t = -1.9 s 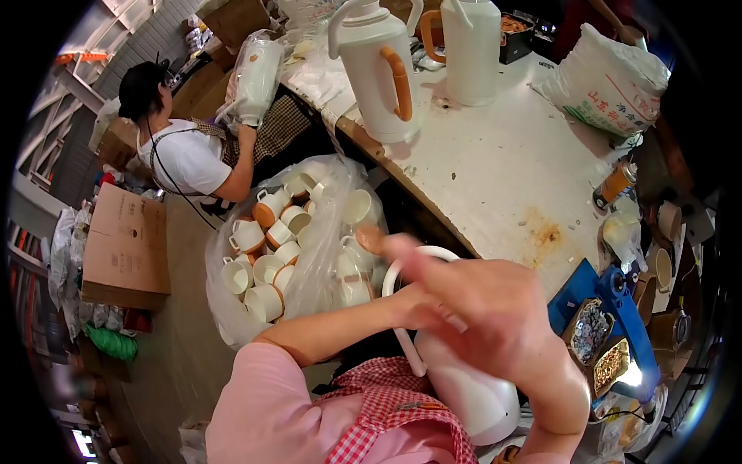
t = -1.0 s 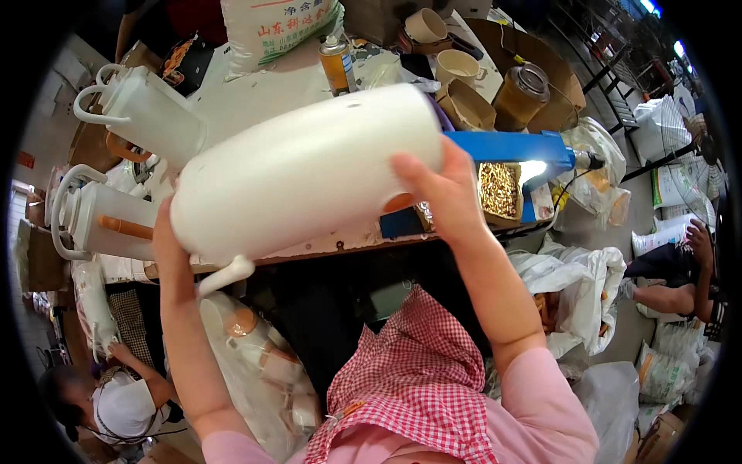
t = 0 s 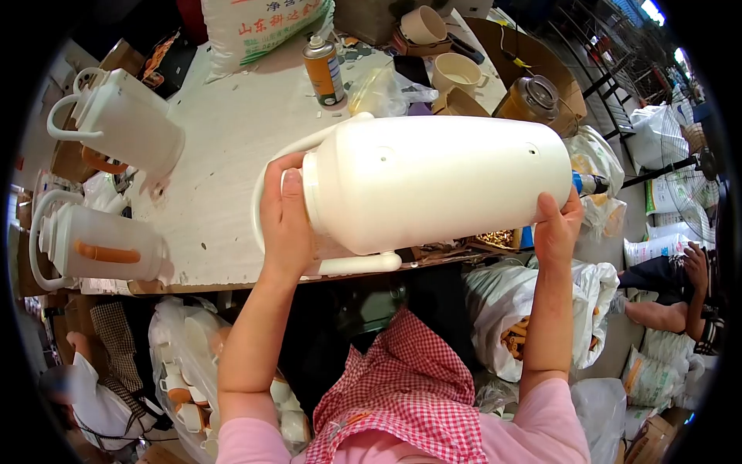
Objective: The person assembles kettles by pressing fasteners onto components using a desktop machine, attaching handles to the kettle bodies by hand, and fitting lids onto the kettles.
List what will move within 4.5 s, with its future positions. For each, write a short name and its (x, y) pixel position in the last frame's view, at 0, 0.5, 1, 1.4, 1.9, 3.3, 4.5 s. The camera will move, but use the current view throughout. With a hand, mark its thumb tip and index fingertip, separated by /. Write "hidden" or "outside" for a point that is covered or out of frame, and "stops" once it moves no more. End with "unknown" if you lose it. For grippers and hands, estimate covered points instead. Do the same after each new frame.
white kettle body: (438, 182) (445, 187) (443, 177) (415, 151) (416, 155) (411, 234) (416, 224)
orange handle: hidden hidden hidden hidden (540, 332) (478, 214) (384, 139)
left hand: (292, 168)/(312, 157) (299, 170)/(323, 164) (387, 147)/(374, 116) (351, 130)/(346, 107) (351, 130)/(348, 107) (393, 188)/(363, 145) (391, 185)/(371, 162)
right hand: (545, 195)/(546, 172) (538, 193)/(538, 175) (601, 304)/(587, 306) (512, 330)/(519, 322) (540, 333)/(544, 335) (381, 123)/(401, 145) (354, 153)/(403, 133)

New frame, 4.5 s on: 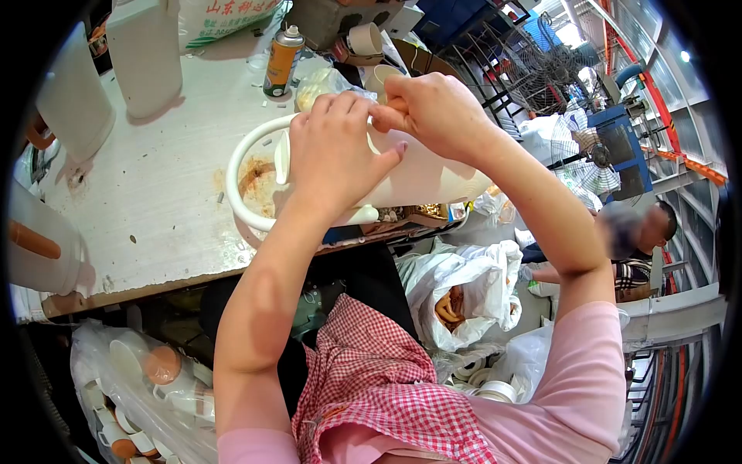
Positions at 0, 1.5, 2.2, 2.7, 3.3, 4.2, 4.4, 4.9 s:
white kettle body: (408, 174) (220, 235) (248, 291) (247, 289) (249, 289) (250, 286) (252, 289) (247, 277)
orange handle: (392, 107) (134, 134) (158, 265) (158, 266) (158, 263) (162, 262) (164, 267) (156, 254)
small silver washer: hidden hidden hidden hidden hidden (408, 150) (393, 116) (387, 123)
left hand: (386, 144)/(376, 124) (89, 187)/(93, 214) (143, 312)/(133, 316) (143, 311)/(132, 313) (139, 315)/(129, 313) (142, 316)/(131, 315) (149, 318)/(133, 317) (137, 310)/(117, 309)
right hand: (371, 112)/(400, 107) (440, 194)/(437, 192) (434, 175)/(433, 168) (379, 124)/(377, 121) (400, 165)/(400, 157) (408, 162)/(410, 157) (399, 123)/(405, 118) (378, 185)/(380, 169)

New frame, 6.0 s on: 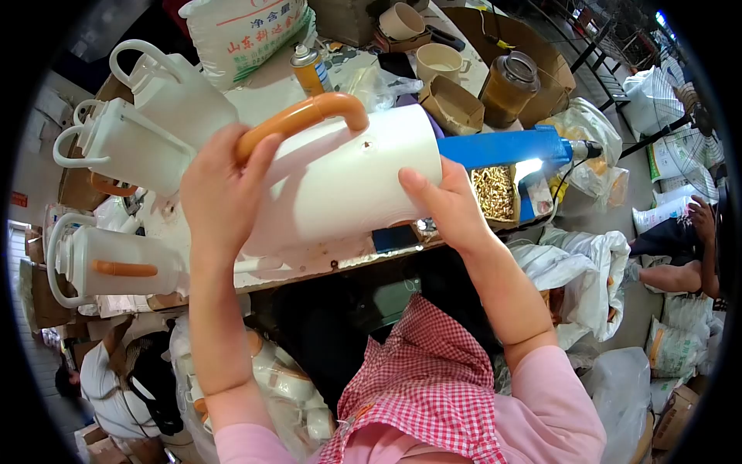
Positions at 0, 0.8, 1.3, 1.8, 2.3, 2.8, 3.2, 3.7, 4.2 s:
white kettle body: (336, 183) (365, 207) (371, 198) (357, 224) (324, 346) (435, 382) (421, 353) (426, 364) (417, 368)
orange handle: (299, 116) (338, 129) (342, 131) (310, 118) (208, 365) (381, 383) (371, 357) (375, 382) (387, 390)
round white kettle lid: hidden hidden hidden hidden hidden hidden (541, 403) (545, 287) (506, 282)
left hand: (272, 136)/(256, 140) (382, 144)/(345, 142) (377, 144)/(338, 137) (349, 123)/(335, 123) (254, 367)/(237, 328) (396, 390)/(390, 362) (380, 371)/(377, 337) (376, 391)/(372, 368) (385, 398)/(383, 382)
right hand: (405, 164)/(392, 152) (410, 159)/(390, 148) (413, 158)/(393, 150) (429, 173)/(428, 155) (542, 380)/(544, 380) (548, 376)/(557, 368) (561, 402)/(548, 393) (555, 321)/(575, 267) (493, 371)/(504, 313)

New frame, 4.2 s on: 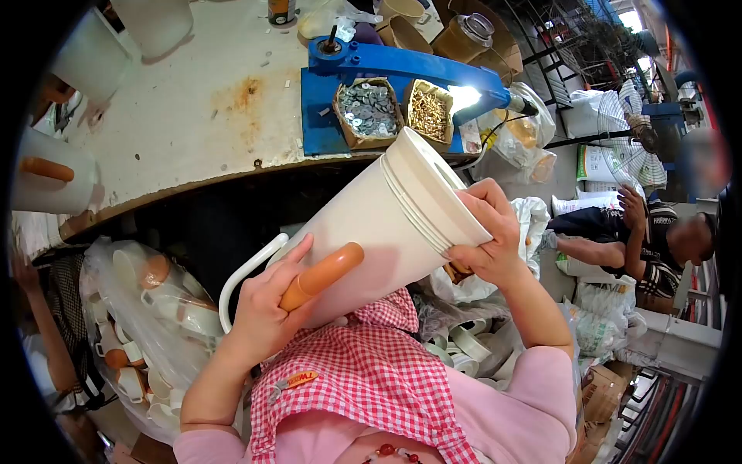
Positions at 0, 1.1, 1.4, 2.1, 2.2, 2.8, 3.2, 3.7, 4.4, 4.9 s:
white kettle body: (359, 238) (323, 264) (52, 172) (54, 146) stops
orange handle: (320, 276) (273, 289) (30, 207) (42, 173) (43, 169) (51, 152) stops
round white kettle lid: (438, 191) (434, 177) (153, 151) (101, 160) stops
white kettle body: (153, 21) (153, 21) (153, 21) (153, 21) (155, 1) (234, 244) (298, 282) (299, 281) (309, 279) (308, 280)
left hand: (313, 297)/(312, 274) (275, 301)/(275, 264) (50, 198)/(47, 190) unknown
right hand: (441, 254)/(449, 191) (451, 128)/(400, 154) (420, 148)/(387, 167) (321, 202)/(305, 216) (322, 205)/(306, 216) (347, 233)/(339, 221) (424, 189)/(425, 187) (421, 104)/(423, 101) (337, 25)/(335, 22) (376, 49)/(375, 43)

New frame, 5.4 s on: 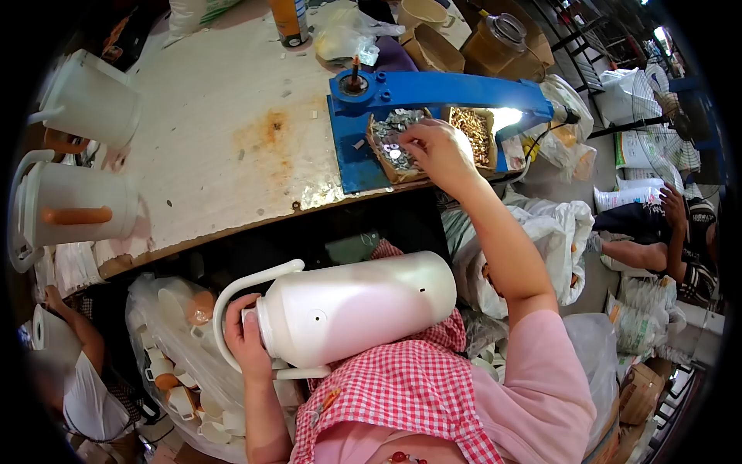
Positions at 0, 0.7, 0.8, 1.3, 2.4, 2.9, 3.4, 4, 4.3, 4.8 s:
white kettle body: (357, 309) (358, 305) (359, 306) (319, 305) (401, 112) (409, 111) (403, 109) (369, 81) (349, 71) (381, 82)
left hand: (251, 313)/(254, 299) (249, 313)/(252, 300) (249, 311)/(252, 298) (196, 341)/(198, 331) (237, 82)/(254, 81) (261, 75)/(277, 72) (259, 80)/(267, 74) (364, 59)/(352, 35) (347, 49)/(336, 30) (355, 74)/(337, 38)
right hand: (410, 145)/(406, 139) (373, 62)/(369, 56) (372, 62)/(369, 57) (427, 178)/(425, 185) (520, 91)/(516, 76) (524, 92)/(518, 77) (514, 89)/(506, 75) (507, 262)/(509, 268) (497, 254)/(502, 259) (549, 268)/(554, 256)

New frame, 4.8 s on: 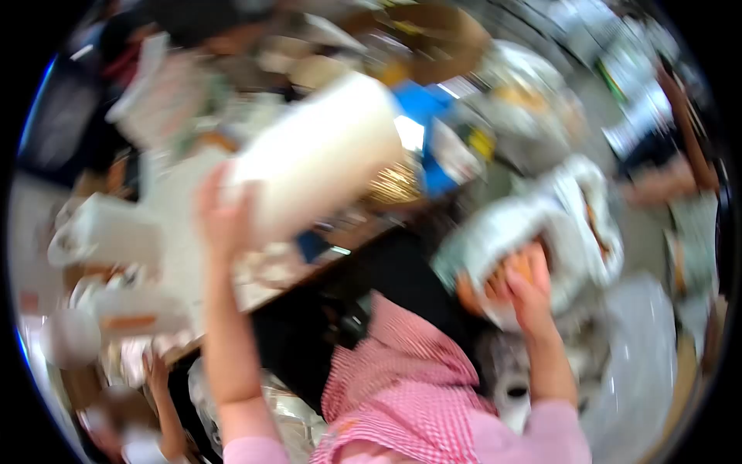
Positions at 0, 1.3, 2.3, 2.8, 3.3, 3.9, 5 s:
white kettle body: (313, 159) (267, 225) (263, 218) (256, 215) (271, 209) (313, 165) (240, 315)
orange handle: (510, 273) (261, 185) (221, 167) (222, 178) (224, 170) (247, 114) (183, 302)
left hand: (246, 188)/(226, 169) (247, 203)/(224, 181) (246, 201)/(223, 179) (246, 201)/(219, 178) (251, 202)/(226, 177) (240, 134)/(224, 139) (184, 330)/(178, 326)
right hand: (509, 274)/(515, 258) (214, 156)/(233, 165) (217, 182)/(231, 167) (211, 191)/(235, 170) (216, 182)/(237, 168) (377, 110)/(378, 111) (302, 182)/(303, 175)

